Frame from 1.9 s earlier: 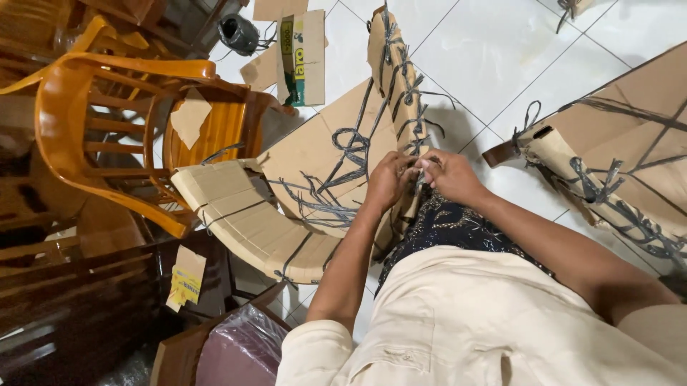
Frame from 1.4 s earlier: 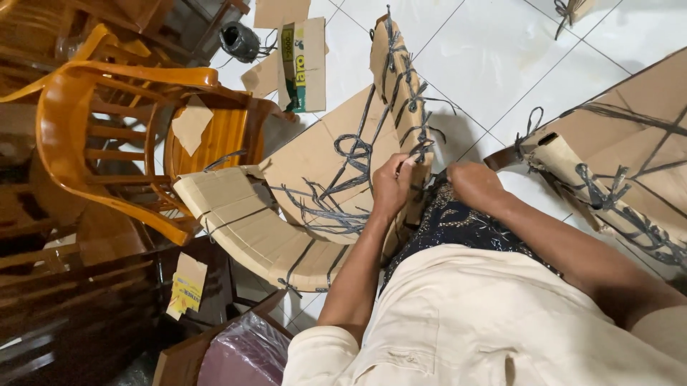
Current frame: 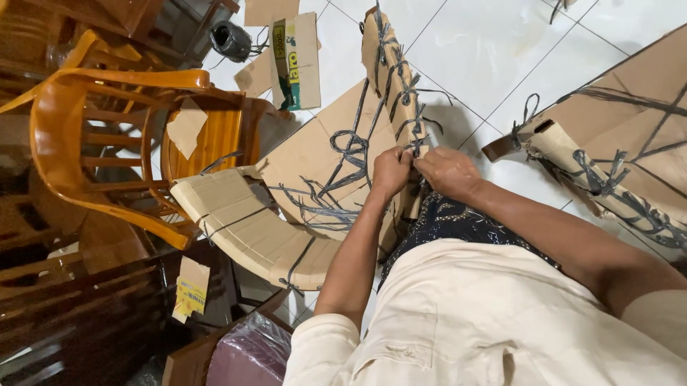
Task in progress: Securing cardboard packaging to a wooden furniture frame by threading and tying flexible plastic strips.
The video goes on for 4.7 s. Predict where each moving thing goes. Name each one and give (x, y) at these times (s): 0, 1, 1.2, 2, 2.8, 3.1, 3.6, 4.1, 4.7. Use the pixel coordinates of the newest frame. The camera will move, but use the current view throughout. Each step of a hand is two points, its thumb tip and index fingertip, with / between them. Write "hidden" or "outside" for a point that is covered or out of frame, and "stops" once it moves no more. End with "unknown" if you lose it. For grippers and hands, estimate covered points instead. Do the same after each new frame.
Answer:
left hand: (409, 151)/(408, 162) (415, 173)/(412, 177) (403, 172)/(402, 180) (424, 168)/(423, 164) (417, 159)/(418, 160) (412, 158)/(402, 149) (418, 170)/(403, 145) (416, 171)/(402, 145) (417, 169)/(412, 153)
right hand: (417, 169)/(423, 167) (420, 168)/(419, 172) (431, 169)/(434, 173) (425, 150)/(423, 160) (424, 161)/(424, 162) (419, 162)/(421, 162) (419, 160)/(419, 154) (416, 164)/(417, 160) (421, 164)/(421, 168)

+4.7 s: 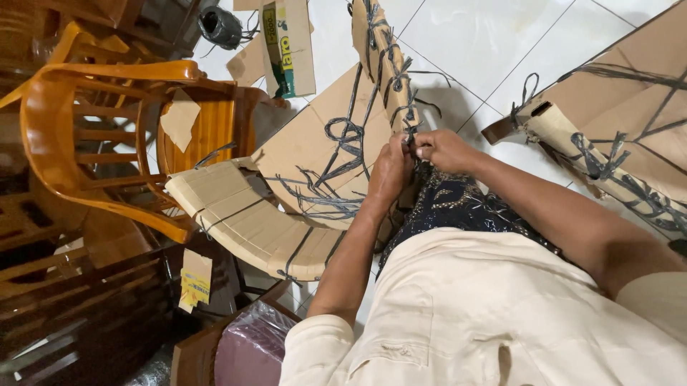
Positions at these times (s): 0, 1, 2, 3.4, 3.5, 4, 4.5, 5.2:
cardboard-wrapped chair: (323, 168) (323, 168) (325, 172) (323, 187) (320, 188) (309, 183) (312, 152) (349, 132)
dark gray plastic strip: (412, 147) (411, 154) (404, 162) stops
left hand: (412, 158)/(406, 141) (408, 158)/(406, 165) (411, 207)/(394, 192) (371, 230)/(365, 230) (371, 230)/(366, 231) (365, 219)/(366, 219) (379, 205)/(374, 192) (384, 200)/(378, 198)
right hand: (416, 152)/(416, 157) (411, 152)/(413, 150) (467, 164)/(464, 161) (383, 173)/(383, 171) (382, 172)/(383, 171) (379, 169)/(380, 168) (383, 163)/(382, 164) (389, 151)/(386, 161)

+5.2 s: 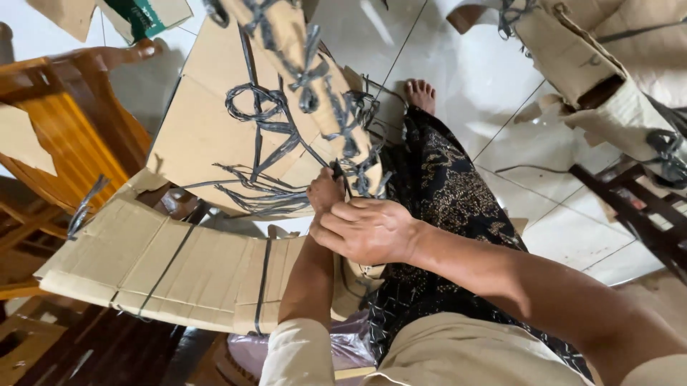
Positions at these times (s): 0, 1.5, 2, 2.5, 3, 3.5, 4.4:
cardboard-wrapped chair: (252, 172) (251, 191) stops
dark gray plastic strip: (337, 172) (347, 156) (324, 204) (296, 246) (378, 306) (312, 292) (338, 308)
left hand: (340, 180)/(332, 178) (349, 175)/(346, 165) (297, 224)/(294, 230) (233, 316)/(234, 308) (297, 375)/(293, 358) (260, 305)/(270, 301) (405, 383)/(396, 361)
right hand: (324, 237)/(325, 235) (380, 167)/(377, 157) (391, 198)/(394, 197) (411, 215)/(420, 213) (424, 262)/(413, 245) (429, 280)/(419, 261) (386, 294)/(369, 285)

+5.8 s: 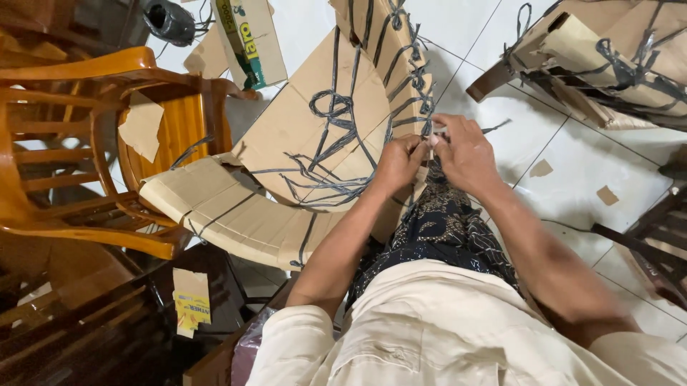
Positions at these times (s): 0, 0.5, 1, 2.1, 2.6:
dark gray plastic strip: (427, 140) (417, 141) (424, 147) (448, 153) (434, 146)
left hand: (425, 146)/(424, 157) (418, 135)/(419, 135) (425, 152)/(422, 144) (432, 150)/(432, 147) (430, 151)/(432, 149)
right hand: (432, 139)/(434, 119) (423, 148)/(421, 145) (428, 148)/(424, 151) (471, 168)/(470, 176) (465, 123)/(452, 123)

